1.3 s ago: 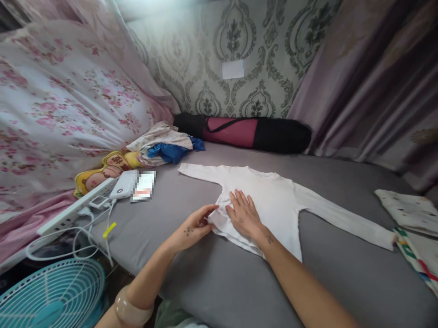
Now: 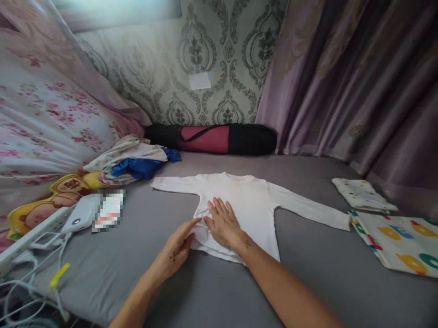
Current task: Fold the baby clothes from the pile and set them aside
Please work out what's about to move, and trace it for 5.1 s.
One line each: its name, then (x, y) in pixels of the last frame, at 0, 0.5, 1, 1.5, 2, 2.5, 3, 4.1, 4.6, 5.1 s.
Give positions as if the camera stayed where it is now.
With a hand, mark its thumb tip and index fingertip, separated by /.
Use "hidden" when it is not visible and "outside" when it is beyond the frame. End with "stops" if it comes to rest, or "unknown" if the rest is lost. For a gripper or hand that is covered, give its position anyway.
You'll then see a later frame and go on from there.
white long-sleeved baby shirt: (236, 213) (236, 212) (236, 211) (235, 212) (230, 210) (231, 210) (230, 208) (234, 210) (226, 214) (231, 215)
left hand: (195, 236)/(201, 220) (189, 238)/(196, 220) (183, 239)/(191, 222) (178, 240)/(189, 230) (186, 241)/(193, 235) (179, 242)/(193, 236) (183, 244)/(195, 239) (183, 244)/(196, 242) (177, 245)/(187, 245) (189, 235)/(180, 238)

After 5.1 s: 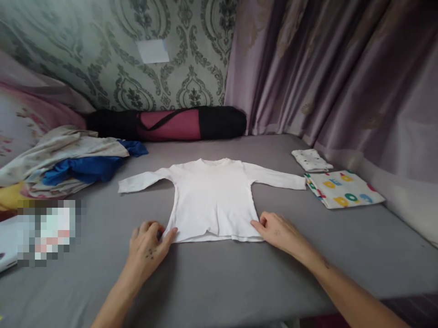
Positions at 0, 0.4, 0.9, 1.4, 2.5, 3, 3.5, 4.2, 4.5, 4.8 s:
left hand: (173, 228)/(164, 235) (171, 228)/(167, 227) (182, 215)/(181, 209) (209, 217)/(205, 199) (159, 185)/(156, 181) (135, 184)/(129, 187) unknown
right hand: (256, 221)/(264, 230) (259, 221)/(263, 225) (246, 205)/(244, 206) (221, 214)/(223, 196) (230, 208)/(228, 197) (177, 199)/(179, 187) (172, 203)/(175, 190) (220, 171)/(226, 164) (225, 167)/(230, 160) (221, 172)/(222, 164)

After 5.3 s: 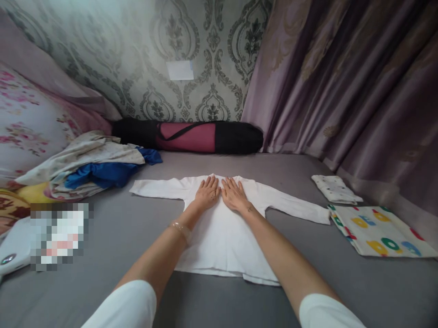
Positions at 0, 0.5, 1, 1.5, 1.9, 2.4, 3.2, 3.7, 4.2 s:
left hand: (219, 189)/(217, 180) (218, 212)/(217, 198) (213, 234)/(213, 214) (214, 260)/(219, 235) (212, 227)/(207, 211) (210, 230)/(207, 214) stops
right hand: (222, 190)/(222, 181) (225, 212)/(220, 200) (232, 235)/(224, 218) (232, 275)/(219, 249) (256, 200)/(258, 190) (274, 202)/(280, 195) (305, 209)/(310, 205) (311, 209)/(313, 208) (317, 187)/(319, 189)

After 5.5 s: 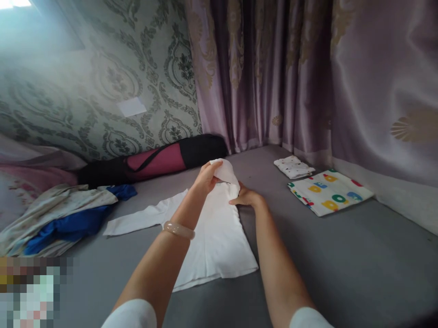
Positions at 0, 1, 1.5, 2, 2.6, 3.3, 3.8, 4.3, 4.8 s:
white long-sleeved baby shirt: (209, 228) (205, 228) (203, 229) (204, 230) (204, 229) (203, 227) (204, 228) (201, 229) (198, 230)
left hand: (222, 162)/(220, 162) (193, 194)/(193, 189) (233, 188)/(228, 184) (229, 188)/(225, 185) (222, 184)/(220, 184) (228, 183)/(224, 179) (188, 201)/(182, 202) (184, 197)/(184, 197) (182, 201)/(180, 202)

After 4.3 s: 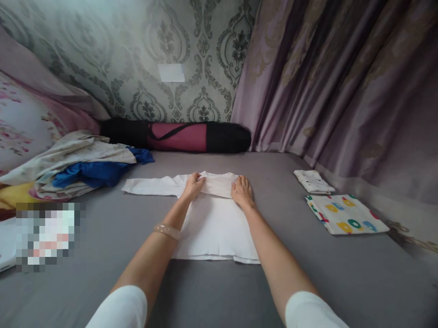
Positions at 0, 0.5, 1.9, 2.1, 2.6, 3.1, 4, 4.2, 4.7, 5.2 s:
white long-sleeved baby shirt: (218, 213) (214, 213) (208, 212) stops
left hand: (203, 179)/(202, 179) (200, 182)/(197, 181) (169, 192)/(171, 192) (169, 192)/(171, 193) (169, 193)/(171, 193) (165, 191)/(168, 191) (133, 189)/(130, 189) (134, 188)/(121, 191) (139, 189)/(132, 192) (132, 182)/(135, 176)
right hand: (234, 184)/(239, 177) (232, 183)/(241, 178) (203, 185)/(202, 187) (200, 184)/(201, 186) (232, 185)/(241, 180) (208, 191)/(212, 182) (194, 196)/(200, 185) (194, 196)/(200, 185) (193, 196)/(198, 186) (184, 186)/(185, 179)

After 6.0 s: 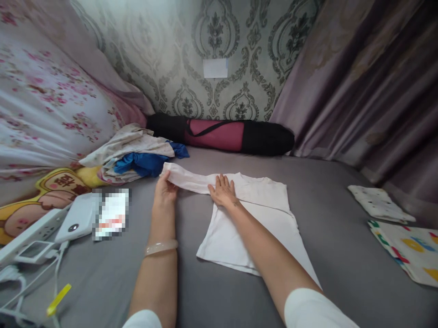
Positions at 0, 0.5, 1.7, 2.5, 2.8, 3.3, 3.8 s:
left hand: (170, 171)/(169, 168) (226, 160)/(233, 158) (225, 181)/(229, 177) (235, 187)/(232, 180) (233, 189)/(230, 180) (224, 212)/(221, 201) (219, 212)/(218, 212)
right hand: (210, 185)/(218, 177) (261, 173)/(245, 178) (268, 187)/(273, 181) (281, 190)/(278, 183) (254, 188)/(255, 180) (248, 189)/(252, 180) (235, 190)/(238, 182)

